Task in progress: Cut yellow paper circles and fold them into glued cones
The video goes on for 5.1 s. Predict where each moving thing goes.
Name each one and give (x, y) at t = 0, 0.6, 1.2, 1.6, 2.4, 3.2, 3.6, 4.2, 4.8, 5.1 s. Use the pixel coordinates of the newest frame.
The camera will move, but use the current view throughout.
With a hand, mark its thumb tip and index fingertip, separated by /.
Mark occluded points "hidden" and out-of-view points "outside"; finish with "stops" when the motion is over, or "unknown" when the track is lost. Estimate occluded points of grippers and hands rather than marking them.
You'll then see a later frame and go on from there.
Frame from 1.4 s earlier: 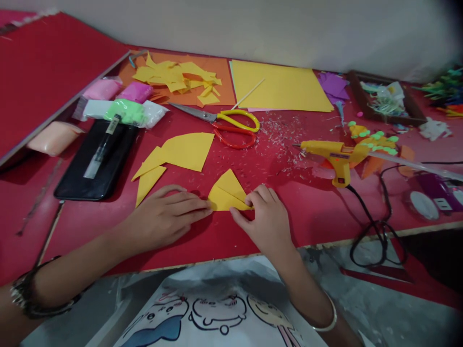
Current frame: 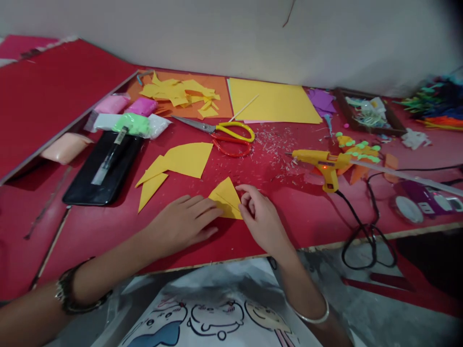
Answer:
folded yellow paper cone piece: (227, 200) (246, 205) (243, 216) (242, 211) (240, 212) (240, 211) (242, 209) (240, 210) (241, 210) (241, 206)
left hand: (216, 225)/(222, 214) (228, 204)/(232, 205) (228, 229)/(231, 221) (227, 222)/(221, 226) (223, 218)/(211, 218) (216, 218)/(234, 210) (215, 218)/(236, 210) (214, 218)/(237, 205) (214, 218)/(237, 202) (220, 224)/(246, 204)
right hand: (245, 206)/(237, 189) (259, 222)/(268, 190) (248, 225)/(242, 219) (242, 218)/(246, 219) (243, 212)/(253, 220) (236, 235)/(227, 215) (243, 238)/(234, 221) (261, 231)/(251, 219) (256, 217)/(260, 191) (254, 205)/(245, 195)

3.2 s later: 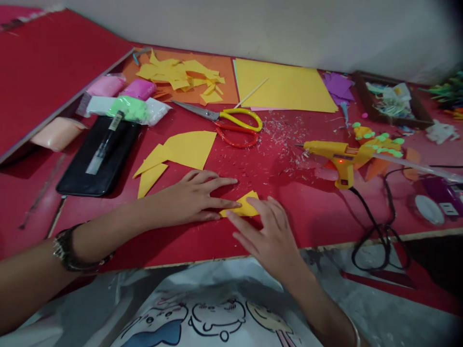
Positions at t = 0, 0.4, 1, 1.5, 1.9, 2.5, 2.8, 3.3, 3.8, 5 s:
folded yellow paper cone piece: (244, 206) (246, 204) (244, 205) (245, 206) (245, 201) (256, 191) (255, 189) (240, 169) stops
yellow hot glue gun: (339, 156) (339, 156) (339, 156) (339, 156) (339, 156) (339, 156) (339, 156) (340, 154) (329, 165) (286, 175)
left hand: (217, 213)/(237, 205) (217, 213)/(239, 205) (215, 212)/(240, 199) (215, 213)/(241, 196) (221, 220)/(250, 199) (235, 241)/(255, 206) (236, 240)/(254, 206) (229, 217)/(244, 183) (230, 213)/(244, 181) (229, 208)/(242, 182)
right hand: (239, 231)/(230, 210) (246, 235)/(236, 217) (266, 228)/(255, 215) (260, 213)/(266, 185) (259, 200)/(250, 189) (317, 184)/(314, 184) (359, 185)/(375, 180) (339, 170)/(343, 164) (306, 187)/(332, 171) (291, 189)/(294, 174)

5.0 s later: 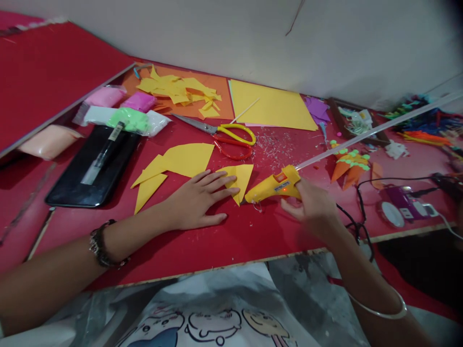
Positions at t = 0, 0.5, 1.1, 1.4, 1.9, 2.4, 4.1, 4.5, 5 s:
yellow hot glue gun: (279, 185) (281, 181) (282, 177) (285, 174) (287, 168) (288, 163) (323, 170) stops
right hand: (283, 198)/(285, 184) (288, 194)/(288, 183) (289, 189)/(291, 180) (292, 186)/(293, 176) (294, 182)/(296, 171) (294, 177)/(297, 168) (322, 200)/(316, 190) (265, 188)/(244, 182) (255, 189)/(233, 183)

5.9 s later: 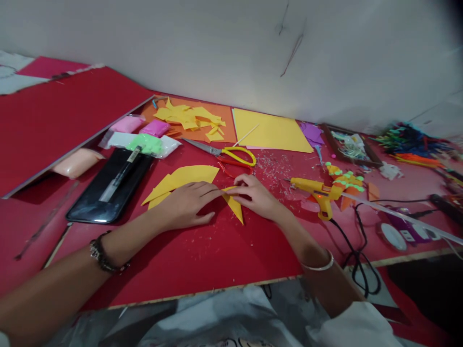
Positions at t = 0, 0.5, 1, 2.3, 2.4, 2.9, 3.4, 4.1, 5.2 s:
folded yellow paper cone piece: (234, 203) (234, 207) (248, 212) (255, 209) (256, 206) (217, 193) (220, 201) stops
left hand: (214, 213)/(224, 195) (212, 208)/(220, 193) (210, 207)/(219, 193) (209, 206)/(210, 190) (209, 209)/(210, 191) (217, 197)/(214, 204) (212, 196)/(203, 212) (205, 189)/(200, 209) (180, 169)/(196, 184)
right hand: (234, 197)/(226, 192) (239, 199)/(231, 194) (245, 211)/(236, 198) (261, 211)/(260, 205) (261, 212)/(261, 206) (219, 198)/(222, 192) (218, 202)/(226, 204) (221, 201)/(228, 204) (222, 200)/(228, 202)

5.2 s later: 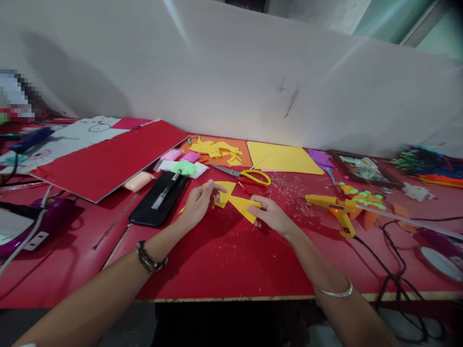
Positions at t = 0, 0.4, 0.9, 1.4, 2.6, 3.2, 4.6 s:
folded yellow paper cone piece: (247, 209) (246, 208) (246, 208) (248, 211) (253, 194) (251, 197) (248, 200)
left hand: (215, 181)/(224, 195) (219, 184)/(213, 203) (217, 183)/(215, 199) (235, 205)/(227, 214) (218, 184)/(219, 191) (214, 180)/(211, 194) (218, 186)/(218, 201)
right hand: (245, 208)/(251, 212) (245, 207)/(250, 211) (245, 208)/(250, 212) (246, 209)/(249, 212) (258, 193)/(254, 194) (256, 195)/(253, 198) (253, 199)/(248, 199)

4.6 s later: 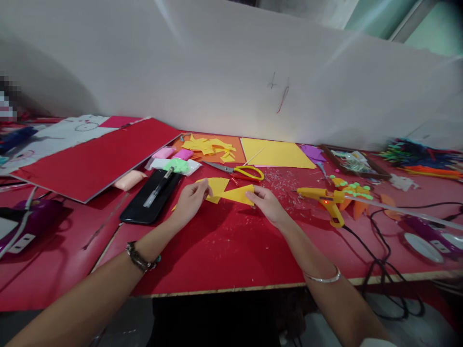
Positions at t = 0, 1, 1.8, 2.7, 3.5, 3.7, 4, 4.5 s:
folded yellow paper cone piece: (241, 195) (239, 196) (235, 205) stops
left hand: (210, 182)/(211, 196) (222, 191)/(214, 212) (234, 209)/(226, 215) (226, 197)/(220, 209) (215, 184)/(211, 197) (217, 185)/(212, 200) (216, 186)/(217, 194) (219, 187)/(217, 198)
right hand: (245, 193)/(241, 194) (243, 194)/(245, 197) (237, 203)/(241, 208) (240, 199)/(248, 207) stops

